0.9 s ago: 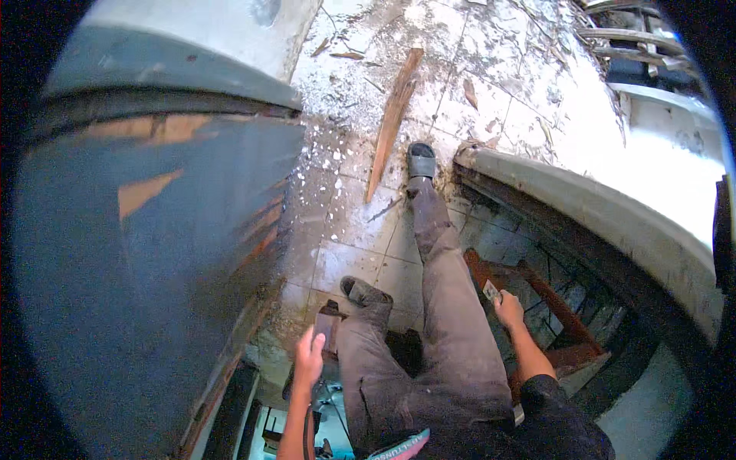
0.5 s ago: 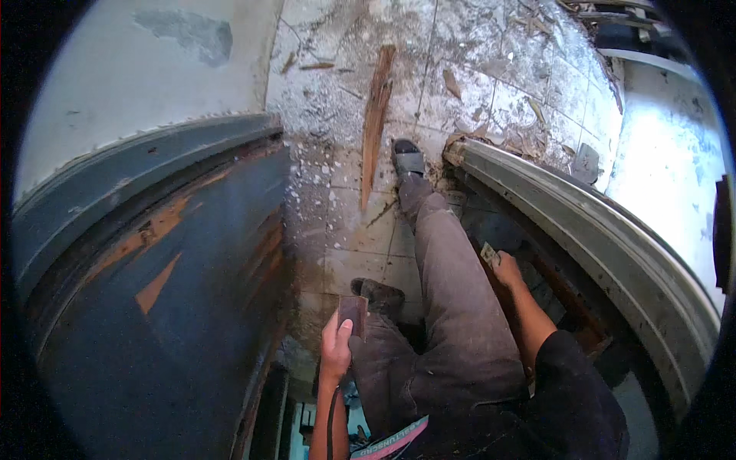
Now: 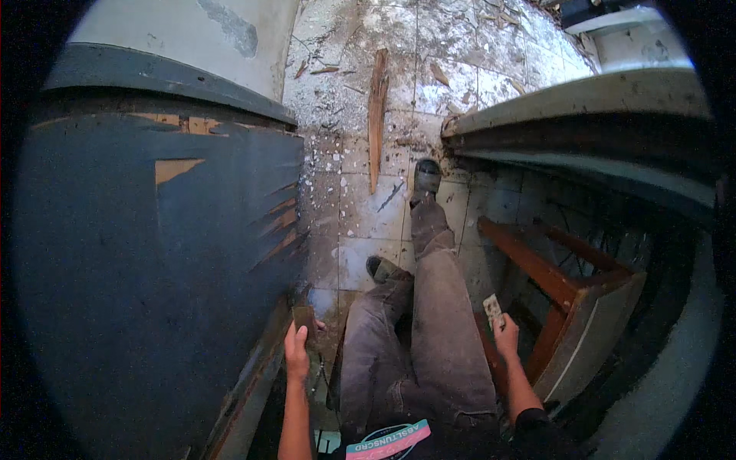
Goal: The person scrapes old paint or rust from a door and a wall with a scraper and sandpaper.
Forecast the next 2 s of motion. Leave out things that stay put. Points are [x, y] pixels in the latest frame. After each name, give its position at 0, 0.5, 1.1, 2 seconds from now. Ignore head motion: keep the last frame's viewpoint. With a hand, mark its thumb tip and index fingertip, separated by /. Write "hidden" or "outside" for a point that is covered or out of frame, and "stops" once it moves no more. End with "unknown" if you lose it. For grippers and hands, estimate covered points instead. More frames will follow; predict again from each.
dark brown sandpaper piece: [304, 321] [326, 324] [321, 306] hidden
small metal scraper: [493, 310] [487, 324] [557, 265] hidden
left hand: [302, 325]/[312, 318] [332, 334]/[340, 316] [303, 287]/[329, 271] [470, 271]/[458, 253]
right hand: [494, 318]/[502, 313] [489, 333]/[495, 329] [557, 274]/[565, 270] [693, 264]/[702, 240]

